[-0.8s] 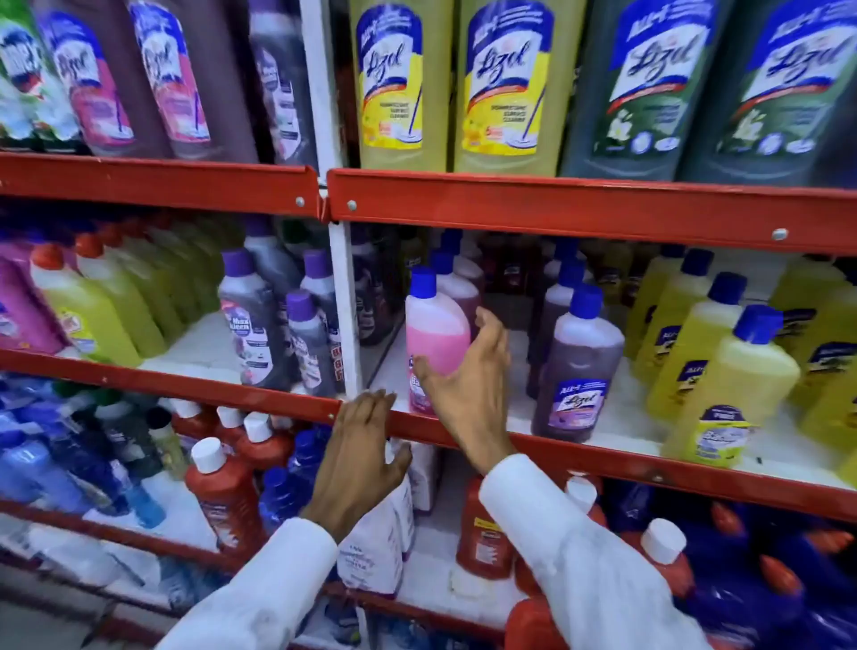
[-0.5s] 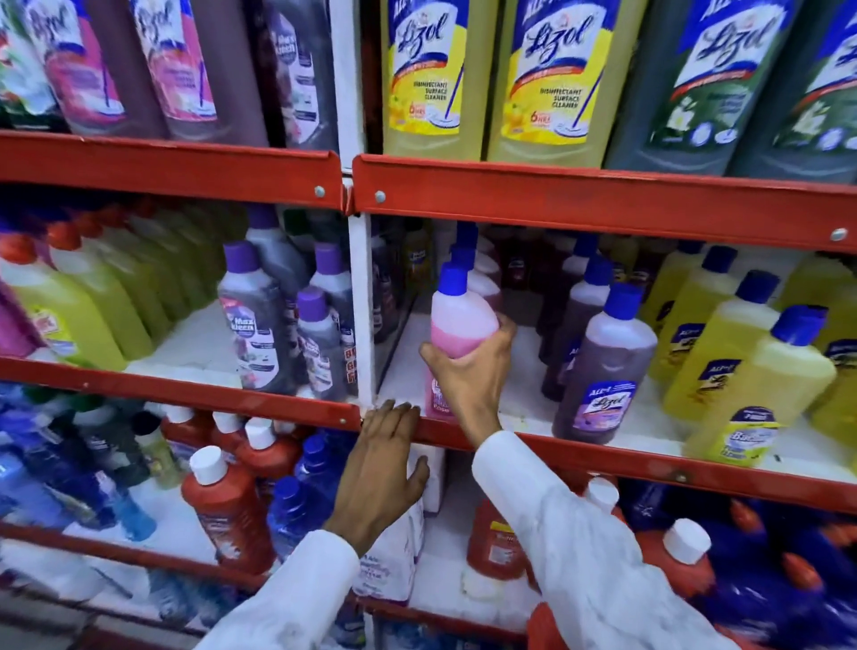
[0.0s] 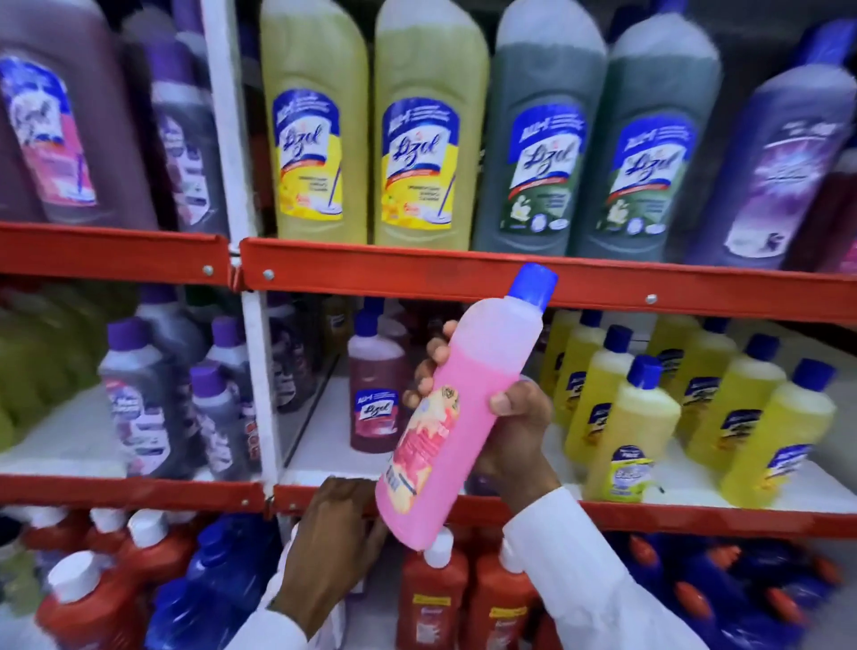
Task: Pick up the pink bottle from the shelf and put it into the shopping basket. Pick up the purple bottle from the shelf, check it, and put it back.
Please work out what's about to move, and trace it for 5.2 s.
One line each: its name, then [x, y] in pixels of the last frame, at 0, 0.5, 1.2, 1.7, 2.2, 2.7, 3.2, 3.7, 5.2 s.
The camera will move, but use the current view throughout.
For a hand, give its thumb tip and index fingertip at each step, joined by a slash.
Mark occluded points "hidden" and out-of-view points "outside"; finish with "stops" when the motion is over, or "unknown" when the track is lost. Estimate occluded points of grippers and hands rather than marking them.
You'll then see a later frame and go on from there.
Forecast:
pink bottle with blue cap: [462, 409] [487, 399] outside outside outside stops
purple Lizol bottle: [505, 437] [505, 437] [505, 437] [505, 437] [505, 437] [507, 413] [542, 407] [625, 421] [504, 421]
left hand: [383, 525]/[379, 517] [382, 524]/[383, 480] outside outside outside [440, 500]/[428, 463] [445, 525]/[443, 494] [447, 518]/[439, 499] [444, 518]/[443, 500]
right hand: [484, 409]/[432, 339] [454, 425]/[480, 340] outside outside outside/[581, 646] [467, 439]/[537, 402] [523, 406]/[540, 367] [647, 404]/[592, 333] [459, 409]/[527, 389]

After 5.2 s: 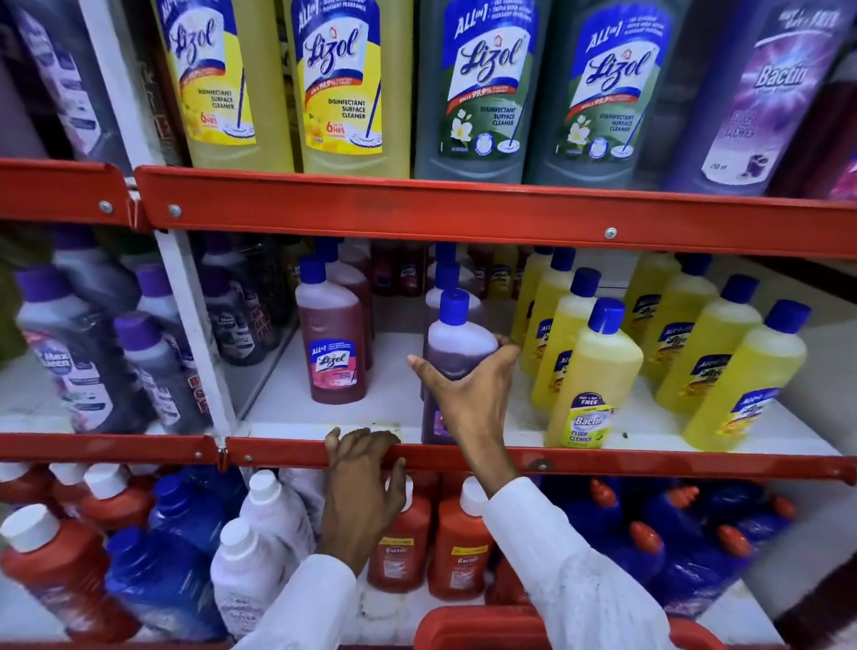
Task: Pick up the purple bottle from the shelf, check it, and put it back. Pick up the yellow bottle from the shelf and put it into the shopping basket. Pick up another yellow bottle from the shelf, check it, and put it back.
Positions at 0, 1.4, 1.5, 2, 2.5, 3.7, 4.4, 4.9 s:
yellow Bactin bottle: [596, 378] [795, 357] [766, 351] [750, 401] [692, 639] outside hidden hidden
yellow Lizol bottle: [747, 378] [747, 378] [747, 378] [747, 378] [747, 378] [747, 378] [786, 366] outside
left hand: [400, 466]/[399, 448] [530, 486]/[537, 451] [532, 487]/[539, 451] [663, 537]/[638, 448] outside [681, 513]/[687, 487] [645, 481]/[635, 445] [653, 483]/[628, 451]
right hand: [409, 357]/[485, 335] [773, 327]/[719, 298] [714, 324]/[728, 296] [674, 386]/[735, 348] outside/[668, 615] [754, 484]/[759, 466] [751, 377]/[773, 354] outside/[824, 337]

